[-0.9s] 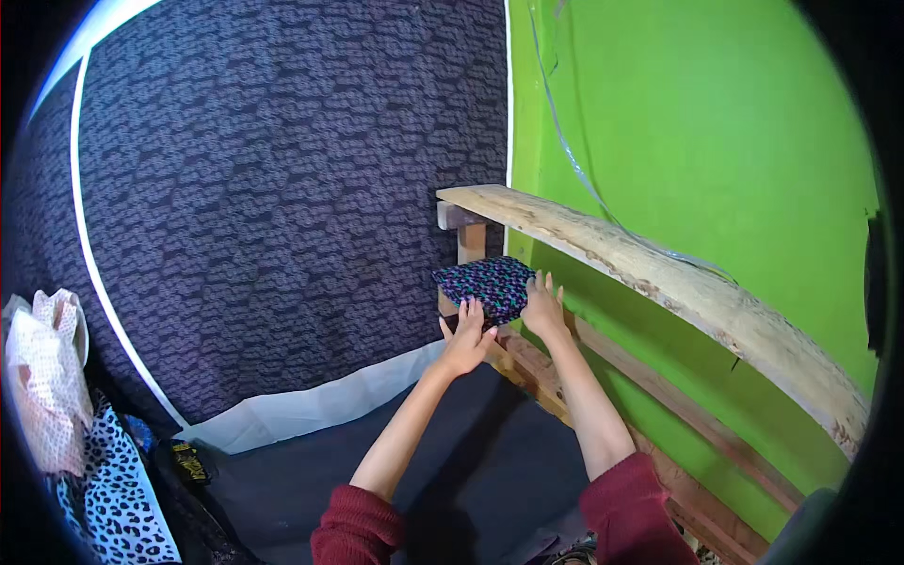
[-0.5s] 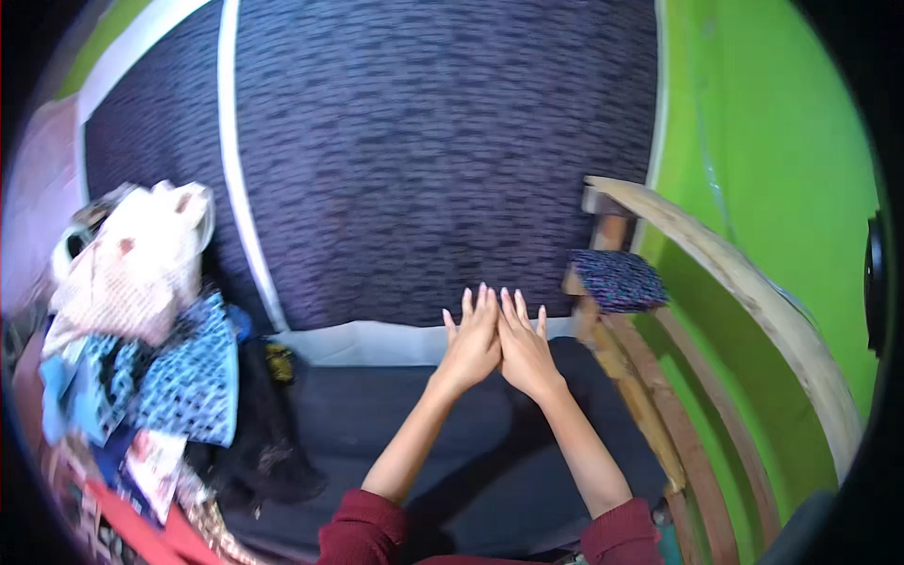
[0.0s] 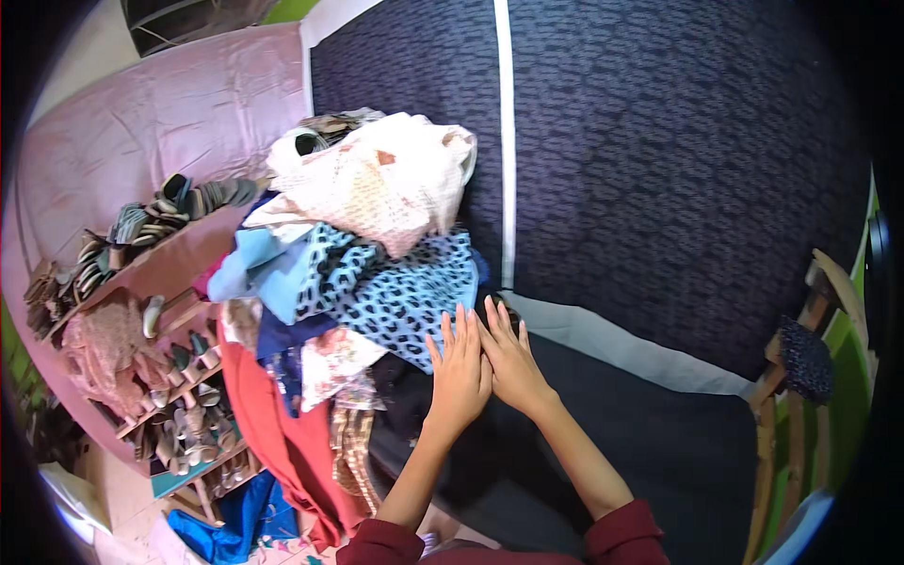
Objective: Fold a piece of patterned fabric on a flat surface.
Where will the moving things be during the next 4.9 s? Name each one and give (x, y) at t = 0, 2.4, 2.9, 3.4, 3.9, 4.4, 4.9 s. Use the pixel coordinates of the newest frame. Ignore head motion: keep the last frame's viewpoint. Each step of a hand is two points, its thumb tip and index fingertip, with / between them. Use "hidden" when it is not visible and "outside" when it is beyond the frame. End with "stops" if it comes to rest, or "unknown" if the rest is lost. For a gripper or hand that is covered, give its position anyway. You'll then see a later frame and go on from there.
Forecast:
pale pink patterned fabric: (381, 177) (554, 390) (589, 421) (598, 436) (614, 428) (609, 433) (609, 414)
left hand: (481, 360)/(468, 312) (524, 475)/(552, 446) (565, 398)/(567, 369) (590, 390)/(585, 384) (503, 330)/(496, 330) (496, 334)/(487, 333) (509, 313)/(504, 319)
right hand: (484, 355)/(475, 313) (593, 451)/(585, 444) (672, 521)/(665, 516) (652, 452)/(654, 430) (715, 448)/(712, 451) (728, 488)/(740, 466) (687, 443)/(681, 450)

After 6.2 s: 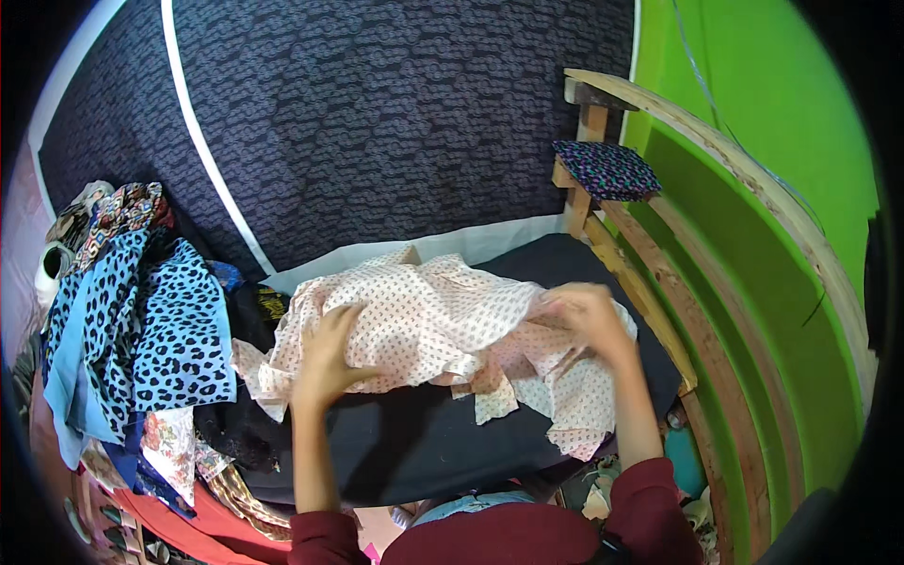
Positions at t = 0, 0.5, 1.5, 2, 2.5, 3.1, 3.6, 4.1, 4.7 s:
pale pink patterned fabric: (445, 332) (451, 336) (424, 359) (416, 372) (413, 407) (394, 439) (413, 421) (402, 405) (413, 427)
left hand: (379, 378)/(359, 318) (400, 391)/(405, 379) (411, 413)/(404, 410) (412, 447)/(407, 430) (436, 545)/(453, 538) (253, 479)/(254, 468) (431, 501)/(428, 469) (432, 492)/(440, 466) (446, 507)/(446, 466)
right hand: (552, 305)/(545, 299) (593, 339)/(613, 317) (470, 475)/(452, 452) (503, 466)/(495, 454) (452, 454)/(458, 439) (635, 476)/(640, 455) (525, 441)/(544, 418) (419, 361)/(446, 331) (574, 491)/(568, 473)

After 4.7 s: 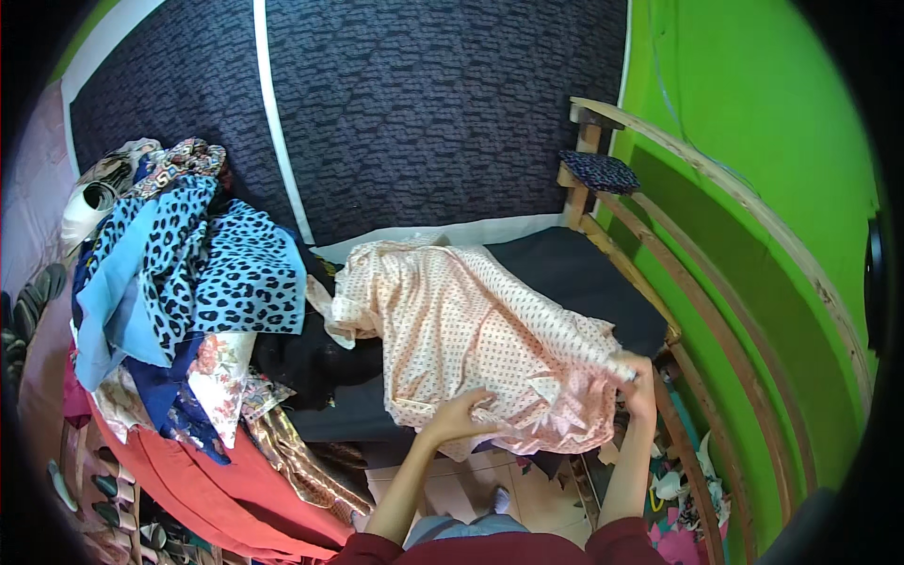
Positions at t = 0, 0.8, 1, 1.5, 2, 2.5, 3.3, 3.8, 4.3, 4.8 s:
pale pink patterned fabric: (473, 346) (462, 348) (469, 362) (461, 371) (463, 364) (461, 359) (417, 397) (417, 406) (480, 434) (494, 513)
left hand: (496, 427)/(492, 393) (444, 465)/(455, 452) (451, 479)/(467, 469) (457, 504)/(472, 498) (420, 476)/(443, 460) (453, 449)/(462, 436) (277, 475)/(276, 466) (231, 436)/(230, 409) (408, 526)/(412, 505) outside
right hand: (607, 381)/(601, 365) (456, 382)/(460, 361) (439, 346)/(444, 333) (445, 355)/(463, 345) (574, 348)/(567, 346) (477, 446)/(471, 444) (452, 351)/(433, 345) (496, 334)/(491, 308) (452, 503)/(436, 495) (556, 530)/(548, 523)

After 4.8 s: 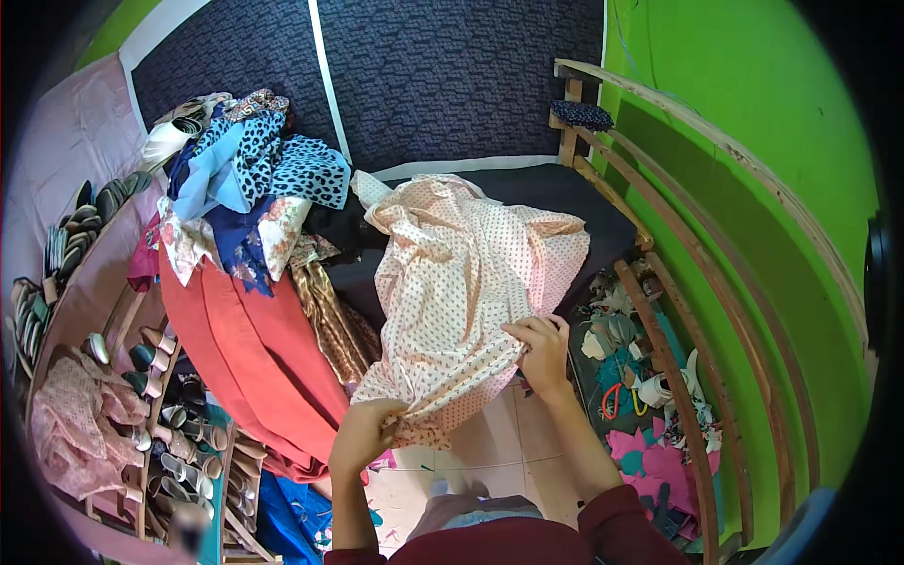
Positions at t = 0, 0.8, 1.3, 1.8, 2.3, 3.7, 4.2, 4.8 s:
pale pink patterned fabric: (459, 297) (415, 353) (355, 379) (321, 449) (363, 427) (435, 425) (464, 399) (473, 419)
left hand: (391, 426)/(405, 407) (277, 486)/(287, 477) (199, 488)/(204, 471) (202, 440)/(206, 422) (274, 370)/(284, 352) (463, 334)/(456, 320) (422, 379)/(424, 362) (462, 378)/(453, 363)
right hand: (516, 343)/(507, 328) (451, 419)/(430, 393) (359, 441)/(324, 424) (361, 413)/(343, 401) (521, 365)/(512, 341) (464, 343)/(467, 325) (542, 326)/(540, 329) (512, 371)/(519, 368)

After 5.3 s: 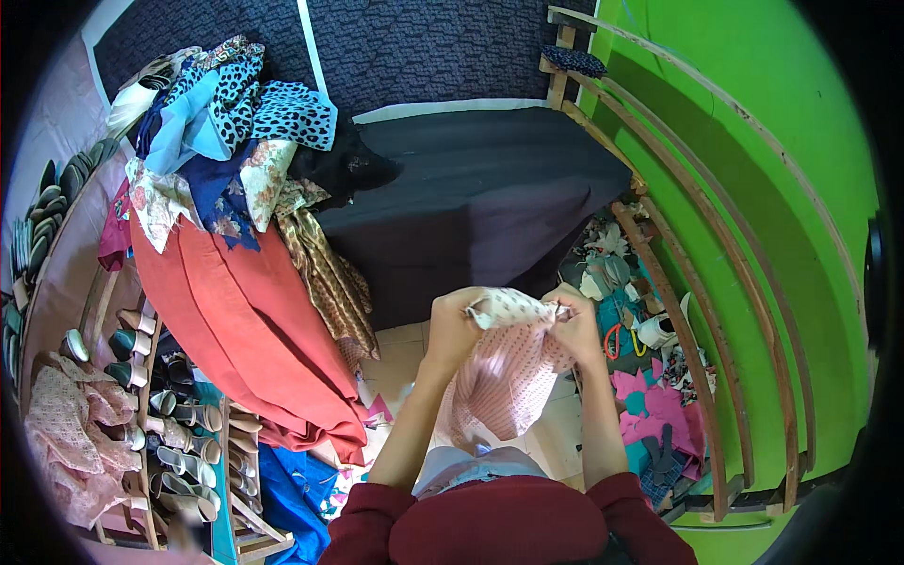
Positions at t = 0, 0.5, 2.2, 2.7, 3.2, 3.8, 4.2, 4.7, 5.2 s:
pale pink patterned fabric: (508, 360) (534, 367) (503, 327) (490, 300) (466, 288) (457, 296) (455, 295) (462, 311) (475, 305)
left hand: (498, 306)/(501, 288) (533, 306)/(530, 293) (491, 290)/(489, 275) (430, 274)/(434, 273) (418, 257)/(426, 256) (410, 274)/(410, 265) (421, 258)/(424, 246) (457, 251)/(468, 234) (456, 257)/(455, 244)
right hand: (541, 316)/(542, 306) (542, 310)/(546, 282) (521, 277)/(528, 266) (557, 230)/(569, 231) (542, 218)/(545, 223) (537, 228)/(543, 227) (520, 255)/(533, 241) (472, 258)/(463, 227) (492, 242)/(478, 226)

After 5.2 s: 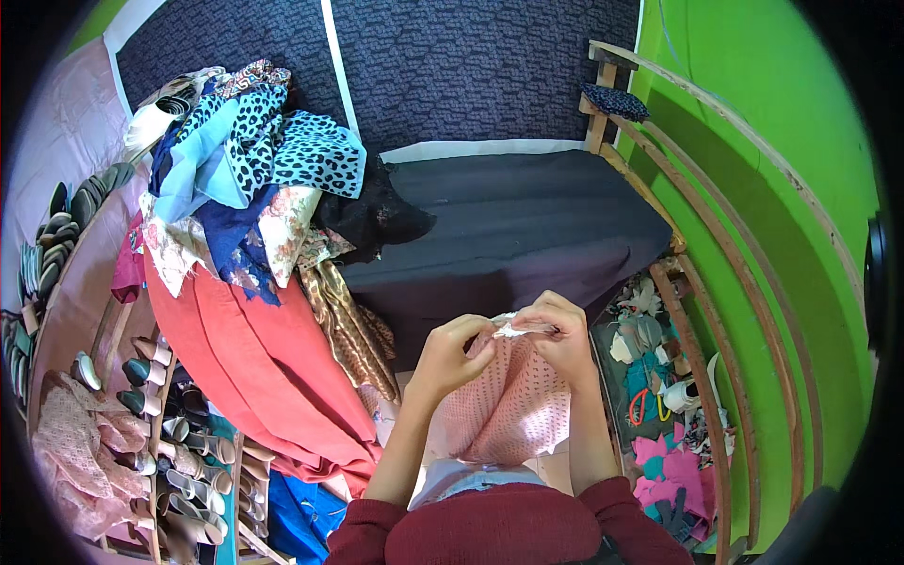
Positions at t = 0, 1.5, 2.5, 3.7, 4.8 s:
pale pink patterned fabric: (506, 398) (506, 390) (521, 372) (507, 419) (513, 390)
left hand: (490, 342)/(490, 329) (526, 327)/(513, 329) (484, 361)/(465, 357) (529, 365)/(517, 362) (430, 362)/(434, 350)
right hand: (530, 333)/(518, 318) (524, 339)/(535, 325) (620, 328)/(624, 306) (503, 387)/(500, 361) (571, 314)/(573, 320)

